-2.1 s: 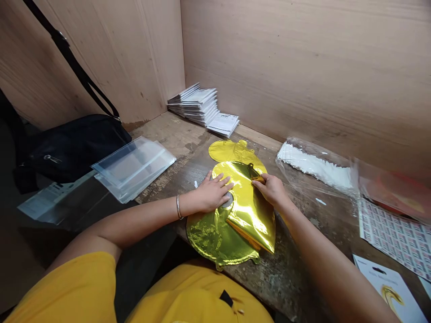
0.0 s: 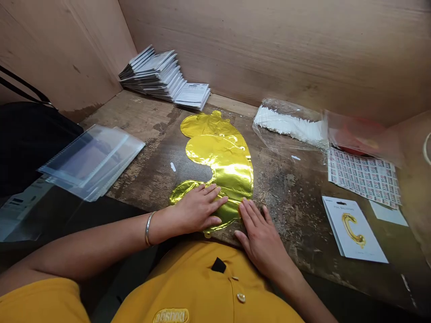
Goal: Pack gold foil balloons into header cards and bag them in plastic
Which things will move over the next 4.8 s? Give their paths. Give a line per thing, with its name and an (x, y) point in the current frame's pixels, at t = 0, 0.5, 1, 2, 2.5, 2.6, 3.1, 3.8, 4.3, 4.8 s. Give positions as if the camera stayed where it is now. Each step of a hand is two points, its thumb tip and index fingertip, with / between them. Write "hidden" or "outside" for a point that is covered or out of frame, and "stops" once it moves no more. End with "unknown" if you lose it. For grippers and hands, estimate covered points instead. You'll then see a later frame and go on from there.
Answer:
gold foil letter balloon: (226, 170) (223, 165) (225, 162) (225, 175) (223, 178) (222, 180) (221, 172) (220, 169) (220, 170) (224, 172)
left hand: (221, 220)/(227, 198) (217, 220)/(223, 197) (198, 146)/(188, 130) (221, 214)/(221, 219) (211, 218)/(216, 217) (211, 220)/(217, 203) (204, 180)/(203, 155) (220, 183)/(222, 168) (219, 180)/(226, 168) (218, 178)/(218, 161)
right hand: (241, 229)/(239, 205) (230, 196)/(220, 187) (232, 198)/(222, 189) (269, 210)/(276, 186) (248, 214)/(234, 203) (247, 206)/(236, 202) (240, 179)/(242, 187) (239, 179)/(242, 186) (240, 174)/(240, 181) (218, 193)/(220, 172)

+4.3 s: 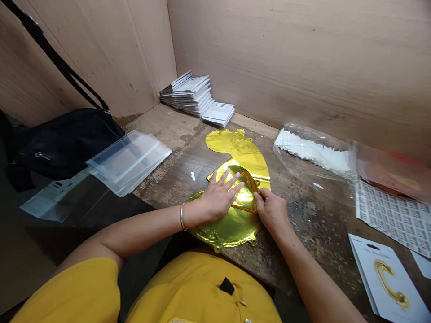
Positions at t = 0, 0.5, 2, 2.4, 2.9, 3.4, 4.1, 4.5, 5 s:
gold foil letter balloon: (237, 186) (240, 188) (244, 209) (247, 199) (245, 199) (246, 198) (246, 219) (241, 216) (241, 209)
left hand: (235, 197)/(243, 185) (234, 194)/(235, 177) (228, 213)/(226, 216) (226, 202)/(224, 204) (229, 213)/(243, 212) (222, 203)/(234, 197) (233, 231)/(246, 228) (231, 229)/(239, 226) (229, 215)/(221, 220)
right hand: (256, 193)/(256, 201) (232, 209)/(236, 188) (255, 236)/(248, 221) (255, 211)/(259, 220) (256, 209)/(258, 216) (247, 220)/(241, 209) (267, 233)/(253, 222) (259, 238)/(247, 227) (254, 217)/(257, 230)

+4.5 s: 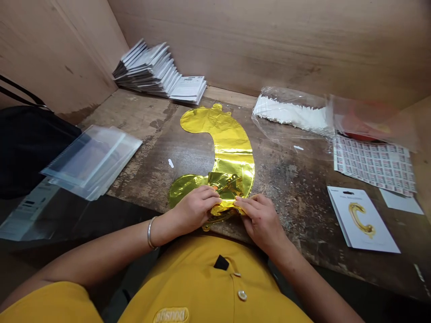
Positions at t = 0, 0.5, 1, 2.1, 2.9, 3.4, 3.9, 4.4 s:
gold foil letter balloon: (226, 193) (225, 186) (225, 186) (414, 223) (257, 186) (224, 186) hidden hidden
white header card with gold C: (362, 219) (362, 219) (362, 219) (377, 223) (230, 174) (217, 185) (229, 189) (225, 190)
left hand: (216, 207)/(224, 202) (213, 194)/(206, 201) (211, 187)/(216, 174) (328, 219)/(354, 195) (225, 156)/(221, 150) (214, 163)/(219, 166) (213, 193)/(223, 176) (223, 167)/(225, 157)
right hand: (245, 209)/(233, 201) (239, 191)/(243, 202) (240, 191)/(243, 193) (423, 234)/(416, 237) (270, 200)/(270, 195) (232, 193)/(239, 190) (248, 203)/(251, 195) (233, 199)/(232, 205)

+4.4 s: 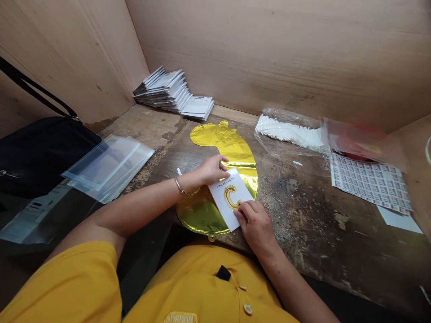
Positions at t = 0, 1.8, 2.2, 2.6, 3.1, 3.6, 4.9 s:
white header card with gold C: (231, 198) (245, 189) (253, 193) (308, 192) (282, 197) (276, 211) (254, 200)
clear plastic packaging bag: (109, 165) (114, 161) (91, 166) (218, 197) (220, 193) (217, 181) (211, 175)
left hand: (228, 178)/(230, 168) (99, 169)/(103, 172) (114, 160)/(119, 160) (210, 207)/(210, 210) (226, 179)/(231, 177) (233, 181)/(236, 177) (224, 185)/(232, 172)
right hand: (237, 209)/(237, 214) (251, 200)/(250, 197) (259, 194)/(259, 195) (312, 198)/(320, 189) (292, 203)/(292, 198) (282, 221)/(280, 221) (260, 205)/(257, 199)

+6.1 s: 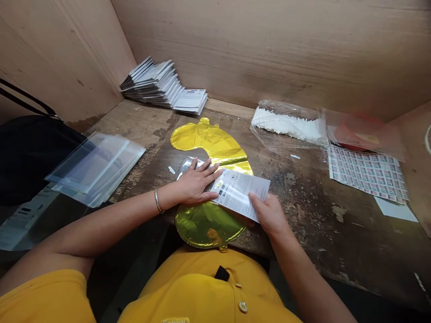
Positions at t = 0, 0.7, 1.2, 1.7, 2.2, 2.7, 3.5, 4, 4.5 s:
white header card with gold C: (239, 194) (237, 198) (242, 188) (241, 199) (242, 205) (237, 209) (237, 217) (245, 200) (241, 201)
clear plastic packaging bag: (201, 177) (200, 180) (217, 149) (221, 155) (224, 155) (222, 161) (222, 169) (242, 186) (241, 188)
left hand: (218, 196)/(223, 172) (229, 197)/(236, 176) (225, 174)/(223, 170) (243, 198)/(244, 185) (231, 180)/(228, 172) (228, 182)/(220, 177) (229, 193)/(221, 186) (223, 189)/(226, 185) (230, 171)/(245, 183)
right hand: (248, 194)/(245, 193) (242, 195)/(237, 193) (250, 200)/(244, 204) (266, 199)/(267, 177) (262, 208)/(254, 193) (259, 209)/(254, 187) (258, 211)/(250, 191) (259, 203)/(254, 188) (261, 206)/(262, 189)

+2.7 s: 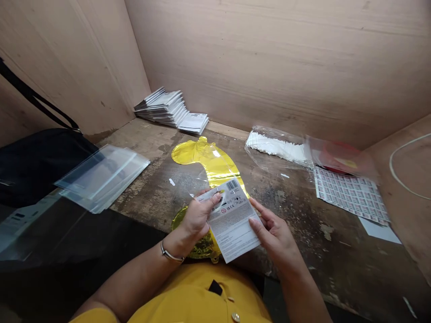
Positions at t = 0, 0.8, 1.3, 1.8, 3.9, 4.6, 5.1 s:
white header card with gold C: (230, 220) (229, 227) (237, 211) (234, 212) (228, 192) (225, 185) (227, 184)
clear plastic packaging bag: (219, 175) (218, 182) (235, 198) (234, 200) (228, 195) (225, 189) (227, 189)
left hand: (223, 193)/(216, 189) (223, 203)/(217, 198) (218, 199)/(221, 197) (224, 184)/(238, 196) unknown
right hand: (249, 220)/(246, 200) (249, 222)/(243, 204) (249, 215)/(247, 202) (252, 217)/(254, 203) (227, 224)/(220, 212) (239, 207)/(241, 209) (241, 211)/(237, 204)

